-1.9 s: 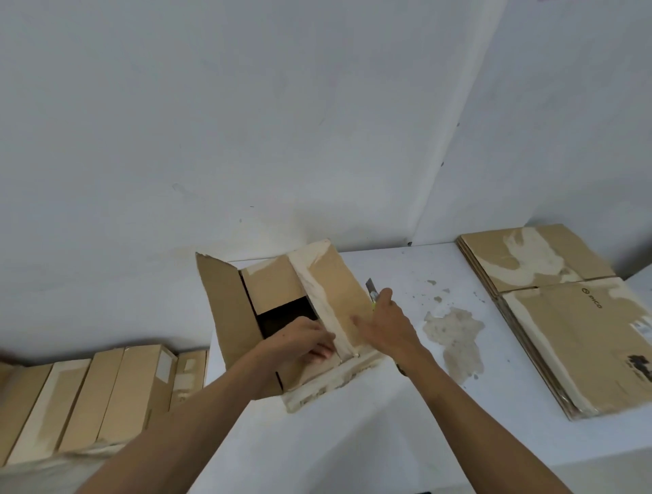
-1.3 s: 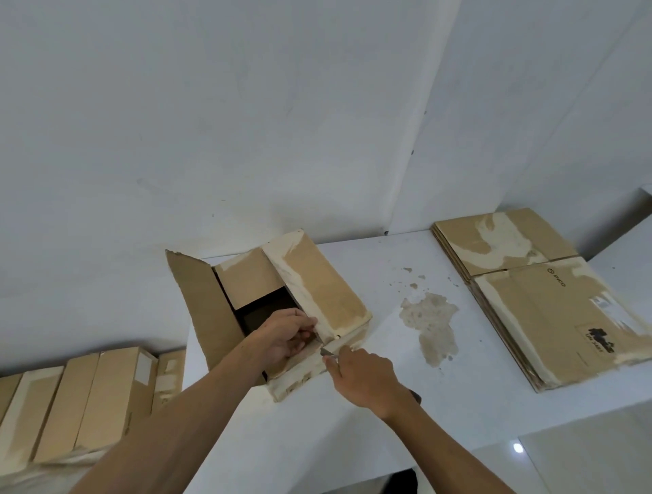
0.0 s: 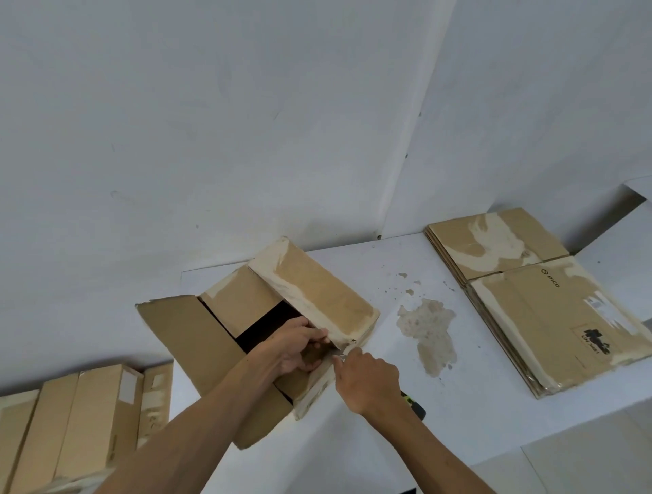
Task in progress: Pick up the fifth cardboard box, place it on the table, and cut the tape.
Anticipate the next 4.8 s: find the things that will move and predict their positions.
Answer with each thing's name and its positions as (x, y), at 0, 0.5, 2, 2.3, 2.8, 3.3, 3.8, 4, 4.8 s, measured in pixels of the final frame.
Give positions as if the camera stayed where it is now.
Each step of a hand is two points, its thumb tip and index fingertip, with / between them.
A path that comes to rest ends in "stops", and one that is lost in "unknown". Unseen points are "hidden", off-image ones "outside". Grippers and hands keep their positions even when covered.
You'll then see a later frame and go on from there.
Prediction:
cardboard box with barcode sticker: (277, 328) (278, 325) (280, 338) (268, 360) (263, 351) (263, 352) (274, 338) (286, 343) (302, 351)
green and black utility knife: (382, 390) (389, 375) (385, 339) (405, 349) (378, 325) (376, 320) (406, 328) (402, 361) (393, 377)
left hand: (327, 338)/(323, 334) (327, 334)/(323, 330) (280, 285)/(271, 280) (302, 319)/(306, 310) (331, 335)/(322, 327) (328, 335)/(327, 324) (321, 290)/(314, 284) (317, 278)/(313, 273) (349, 366)/(333, 362)
right hand: (338, 358)/(354, 360) (339, 351)/(359, 355) (347, 336)/(368, 349) (361, 336)/(365, 328) (358, 315)/(364, 322) (351, 321)/(357, 327) (382, 316)/(383, 319) (390, 349)/(391, 349) (344, 269)/(356, 274)

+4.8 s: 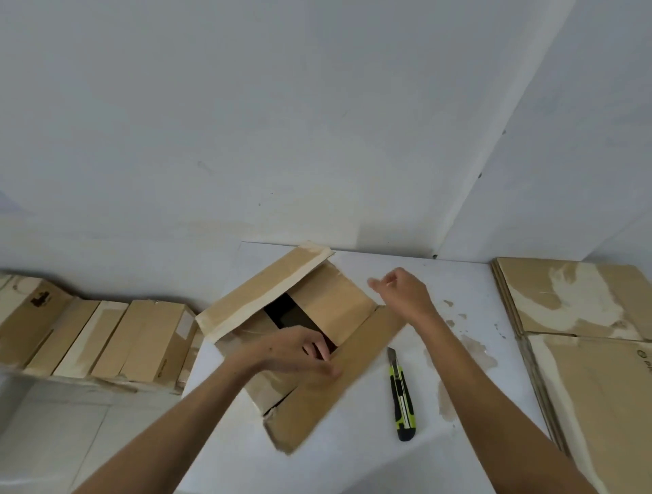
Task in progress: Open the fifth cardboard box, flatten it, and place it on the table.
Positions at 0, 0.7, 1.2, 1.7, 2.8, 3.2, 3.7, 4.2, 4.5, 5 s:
cardboard box with barcode sticker: (304, 341) (284, 329) (285, 315) (283, 288) (283, 280) (274, 284) (287, 266) (304, 258) (310, 264) (305, 275)
left hand: (341, 372)/(331, 363) (310, 353)/(272, 350) (268, 343)/(242, 351) (305, 267)/(300, 246) (234, 244)/(199, 227) (290, 242)/(240, 176) (306, 268)/(281, 218) (290, 202)/(216, 149) (267, 207)/(253, 189) (245, 233)/(246, 212)
right hand: (370, 278)/(383, 285) (331, 300)/(337, 287) (375, 240)/(366, 238) (285, 202)/(277, 218) (345, 269)/(360, 279) (331, 250)/(341, 229) (359, 271)/(374, 242) (383, 279)/(381, 246) (386, 289)/(417, 252) (392, 274)/(400, 263)

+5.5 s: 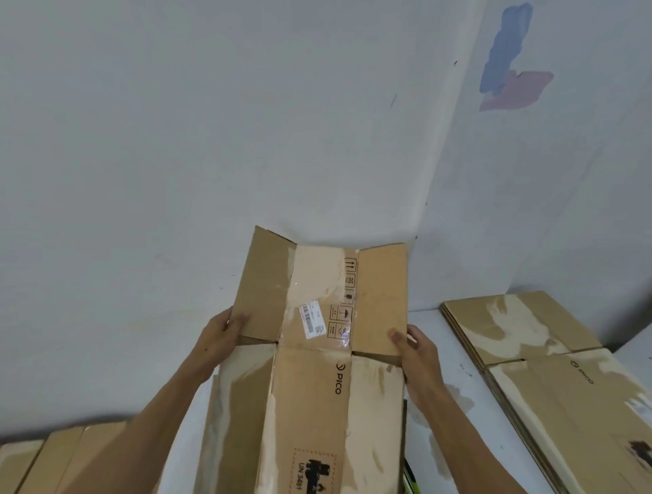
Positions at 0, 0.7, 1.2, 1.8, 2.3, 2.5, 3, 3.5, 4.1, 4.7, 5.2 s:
cardboard box with barcode sticker: (311, 367) (535, 349) (577, 364) (590, 372) (584, 370) (578, 369) (569, 375) (572, 373) (572, 373) (565, 373) (564, 376)
left hand: (247, 310)/(254, 310) (432, 283)/(425, 297) (470, 289)/(464, 310) (477, 314)/(479, 334) (494, 335)/(492, 350) (501, 340)/(487, 348) (513, 364)/(493, 368) (525, 361)/(495, 363) (526, 360)/(475, 353) (573, 396)/(546, 369) (599, 433)/(569, 401)
right hand: (391, 333)/(388, 328) (569, 307)/(570, 318) (593, 310)/(594, 322) (602, 300)/(608, 310) (602, 331)/(604, 336) (601, 337)/(603, 341) (587, 347)/(596, 351) (583, 346)/(598, 351) (587, 351)/(599, 337) (600, 407)/(587, 379) (607, 417)/(592, 386)

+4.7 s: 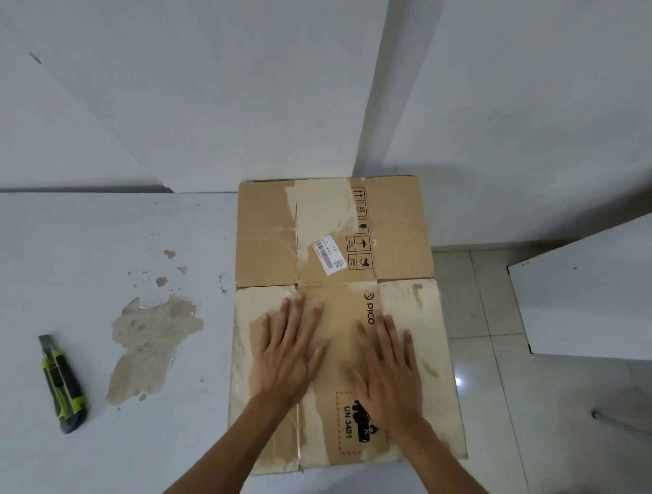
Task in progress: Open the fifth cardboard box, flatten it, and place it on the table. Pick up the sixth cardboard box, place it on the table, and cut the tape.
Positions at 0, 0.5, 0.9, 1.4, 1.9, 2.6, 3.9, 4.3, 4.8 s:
cardboard box with barcode sticker: (338, 311) (338, 312) (336, 314) (334, 304) (337, 289) (199, 343) stops
left hand: (324, 342)/(312, 303) (321, 389)/(311, 348) (320, 323)/(309, 287) (323, 272)/(312, 230) (319, 275)/(308, 205) (164, 296)/(163, 268) outside outside outside
right hand: (348, 360)/(366, 321) (355, 369)/(364, 331) (337, 327)/(348, 290) (326, 265)/(336, 242) (322, 238)/(350, 192) (214, 280)/(236, 250) outside outside outside

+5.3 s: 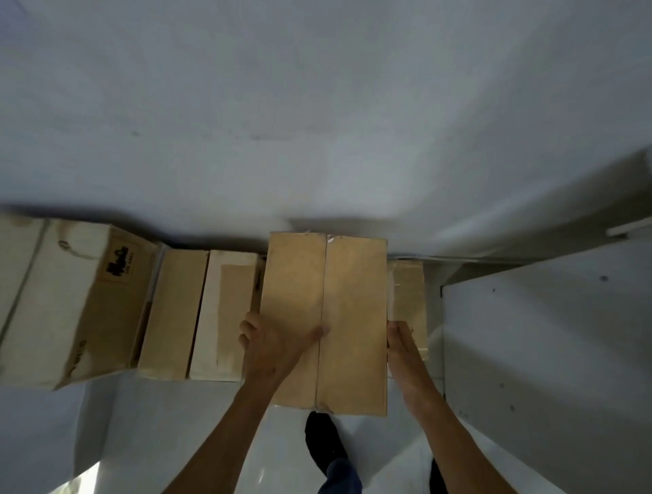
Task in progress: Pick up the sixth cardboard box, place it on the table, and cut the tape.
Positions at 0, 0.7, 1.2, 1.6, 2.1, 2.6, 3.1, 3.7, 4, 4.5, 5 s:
cardboard box with blank white label: (324, 321) outside hidden hidden outside outside outside outside outside outside outside

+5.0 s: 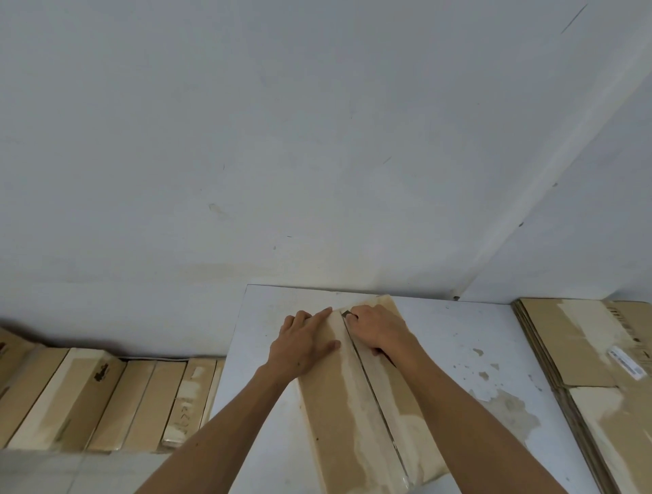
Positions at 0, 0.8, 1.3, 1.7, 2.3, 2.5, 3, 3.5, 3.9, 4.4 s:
green and black utility knife: (370, 343) (388, 365) (406, 399) (434, 447) outside outside outside outside outside outside
cardboard box with blank white label: (369, 395) (371, 400) (374, 402) (371, 402) (375, 410) (377, 415) (386, 424) stops
left hand: (339, 339)/(328, 306) (339, 339)/(327, 306) (338, 339)/(327, 306) (337, 338)/(325, 305) outside/(364, 386) outside/(367, 392) outside/(392, 418) outside/(394, 423) outside/(396, 424) outside/(379, 443)
right hand: (357, 310)/(358, 327) (360, 332)/(367, 349) (368, 359)/(382, 377) (382, 394)/(390, 412) (386, 406)/(395, 427) (397, 422)/(404, 441) (423, 485)/outside outside outside outside

